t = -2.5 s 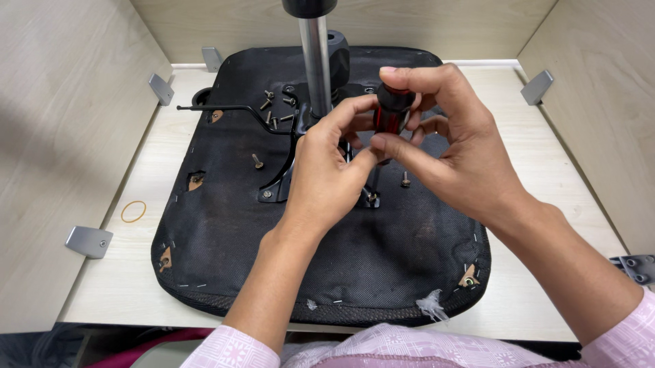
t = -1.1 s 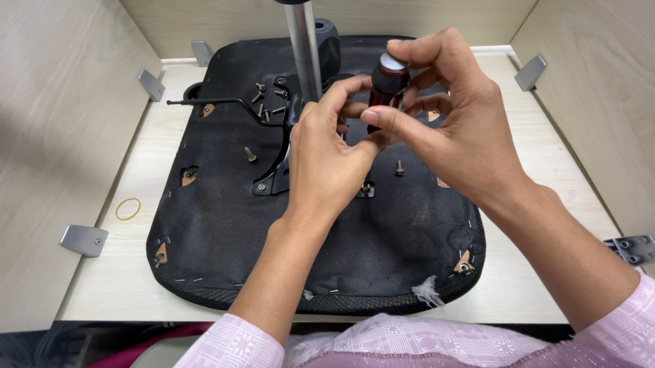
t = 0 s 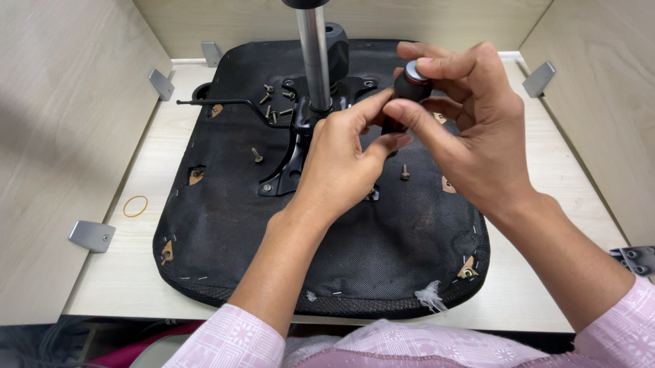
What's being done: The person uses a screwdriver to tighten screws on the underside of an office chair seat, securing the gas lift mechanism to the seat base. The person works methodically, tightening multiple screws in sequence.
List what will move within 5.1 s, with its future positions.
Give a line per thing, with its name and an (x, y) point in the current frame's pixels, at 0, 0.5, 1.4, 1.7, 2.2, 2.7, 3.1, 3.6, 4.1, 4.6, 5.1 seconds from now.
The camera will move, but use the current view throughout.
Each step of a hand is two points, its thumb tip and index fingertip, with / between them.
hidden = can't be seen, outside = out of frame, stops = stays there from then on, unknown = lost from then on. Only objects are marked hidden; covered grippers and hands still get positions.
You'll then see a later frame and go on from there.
left hand: (391, 143)/(397, 89) (418, 130)/(392, 79) (410, 132)/(403, 88) (402, 137)/(403, 87) (396, 124)/(374, 76) (405, 140)/(386, 91) (393, 118)/(397, 80) (408, 132)/(395, 67) (399, 124)/(395, 84) (402, 126)/(396, 94) (409, 134)/(394, 100)
right hand: (398, 110)/(428, 78) (390, 107)/(406, 71) (408, 108)/(426, 80) (407, 112)/(422, 84) (393, 103)/(408, 85) (400, 101)/(402, 61) (418, 91)/(415, 72) (397, 99)/(421, 80) (404, 102)/(411, 76) (398, 110)/(406, 79) (399, 109)/(438, 76)

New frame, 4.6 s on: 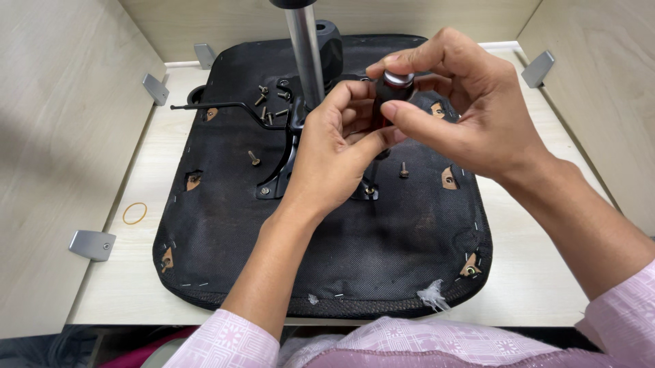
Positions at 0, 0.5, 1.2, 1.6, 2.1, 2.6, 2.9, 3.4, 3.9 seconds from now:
red and black screwdriver: (385, 120) (396, 117) (370, 110) (374, 117) (368, 113) (373, 115) (380, 115) (394, 104) (384, 104)
left hand: (396, 126)/(390, 94) (404, 133)/(387, 100) (391, 139)/(377, 95) (380, 138)/(386, 105) (371, 135)/(371, 98) (402, 150)/(381, 113) (383, 139)/(382, 94) (392, 153)/(371, 117) (393, 142)/(374, 120)
right hand: (391, 111)/(397, 79) (392, 110)/(430, 74) (369, 115)/(387, 76) (383, 111)/(391, 87) (364, 120)/(362, 72) (375, 126)/(374, 86) (378, 116)/(384, 71) (395, 112)/(415, 61) (363, 109)/(403, 57)

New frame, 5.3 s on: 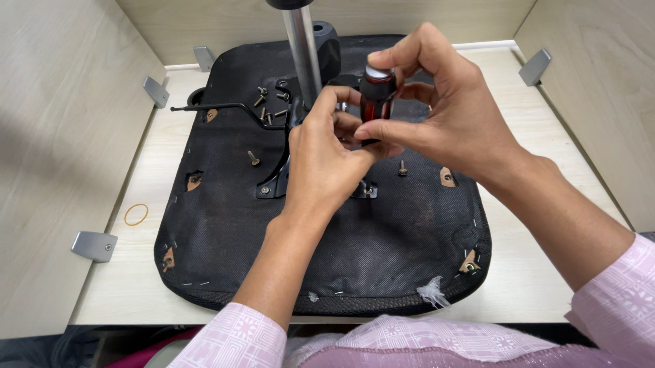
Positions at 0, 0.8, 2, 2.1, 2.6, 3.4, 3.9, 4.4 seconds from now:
red and black screwdriver: (375, 117) (386, 114) (379, 118) (378, 118) (371, 118) (385, 118) (380, 120) (385, 129)
left hand: (395, 148)/(363, 109) (385, 141)/(385, 113) (409, 143)/(389, 101) (404, 150)/(382, 100) (393, 138)/(371, 100) (384, 139)/(375, 104) (396, 139)/(385, 95) (411, 149)/(398, 101)
right hand: (364, 135)/(382, 77) (385, 141)/(405, 80) (368, 134)/(389, 81) (368, 129)/(390, 79) (370, 135)/(362, 69) (392, 107)/(409, 82) (388, 117)/(392, 87) (380, 138)/(390, 94)

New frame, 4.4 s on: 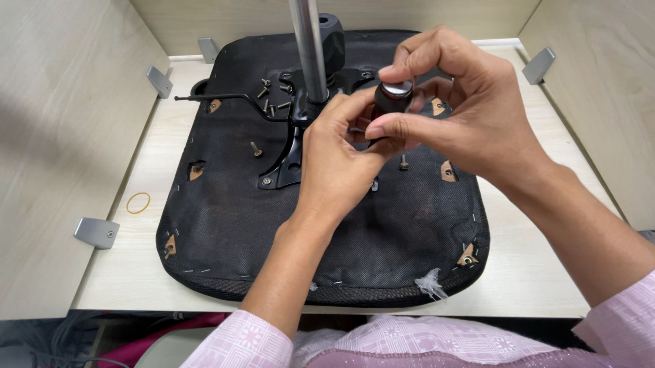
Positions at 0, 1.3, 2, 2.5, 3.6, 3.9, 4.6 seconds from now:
red and black screwdriver: (386, 121) (382, 109) (389, 108) (381, 114) (388, 108) (381, 111) (373, 113)
left hand: (411, 141)/(399, 92) (396, 132)/(377, 83) (392, 124)/(387, 91) (409, 137)/(383, 92) (380, 125)/(387, 83) (403, 136)/(384, 86) (391, 131)/(374, 105)
right hand: (380, 129)/(391, 85) (371, 103)/(404, 74) (374, 103)/(398, 67) (387, 109)/(391, 65) (405, 115)/(406, 70) (381, 112)/(378, 64) (387, 114)/(361, 59)

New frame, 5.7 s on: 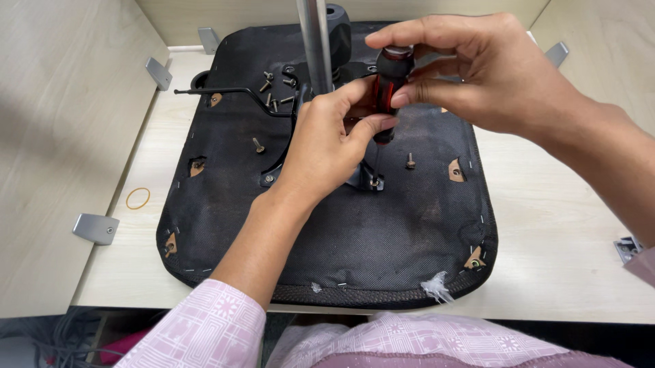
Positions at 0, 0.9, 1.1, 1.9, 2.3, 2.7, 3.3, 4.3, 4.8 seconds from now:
red and black screwdriver: (388, 98) (375, 99) (381, 108) (282, 121) (265, 132) (253, 96) (255, 92) (222, 29) (213, 28)
metal bolt with washer: (410, 160) (410, 160) (410, 160) (410, 160) (410, 160) (356, 128) (251, 97) (275, 60) (269, 59)
left hand: (384, 115)/(395, 89) (372, 127)/(384, 105) (374, 135)/(394, 109) (302, 123)/(298, 106) (289, 132)/(276, 126) (251, 120)/(243, 98) (255, 107)/(246, 96) (233, 24)/(228, 20) (224, 23)/(221, 20)
right hand: (400, 97)/(374, 46) (374, 101)/(359, 40) (387, 108)/(388, 53) (411, 171)/(409, 149) (411, 165)/(408, 159) (372, 139)/(372, 126) (299, 107)/(290, 97) (301, 56)/(298, 58) (295, 60)/(293, 58)

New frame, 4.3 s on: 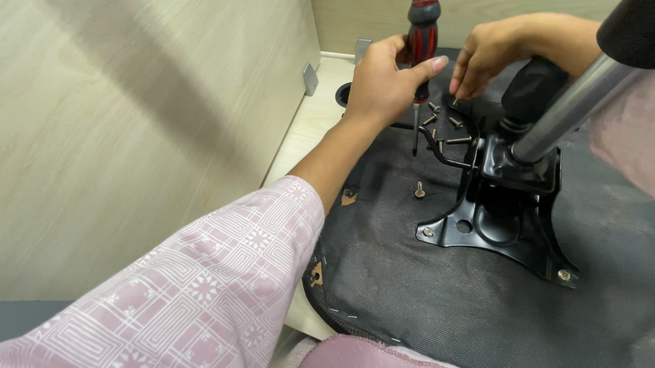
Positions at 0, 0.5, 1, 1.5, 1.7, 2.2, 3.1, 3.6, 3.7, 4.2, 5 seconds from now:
red and black screwdriver: (421, 63) (418, 63) (415, 63) (416, 57) (416, 54) (424, 46) (432, 47) (441, 50) (445, 45) (477, 12) (485, 8)
left hand: (443, 62)/(427, 53) (441, 62)/(426, 54) (441, 58)/(424, 53) (438, 52)/(423, 51) (439, 44)/(425, 44) (448, 31)/(436, 28) (455, 30)/(440, 24) (461, 45)/(448, 41) (467, 36)/(453, 24) (492, 8)/outside (489, 11)/outside
right hand: (464, 92)/(457, 93) (455, 95)/(449, 91) (461, 136)/(458, 128) (460, 136)/(459, 130) (454, 121)/(453, 118) (467, 96)/(459, 92) (458, 99)/(462, 97) (451, 92)/(485, 89) (456, 70)/(475, 74) (461, 48)/(447, 19) (470, 40)/(463, 14)

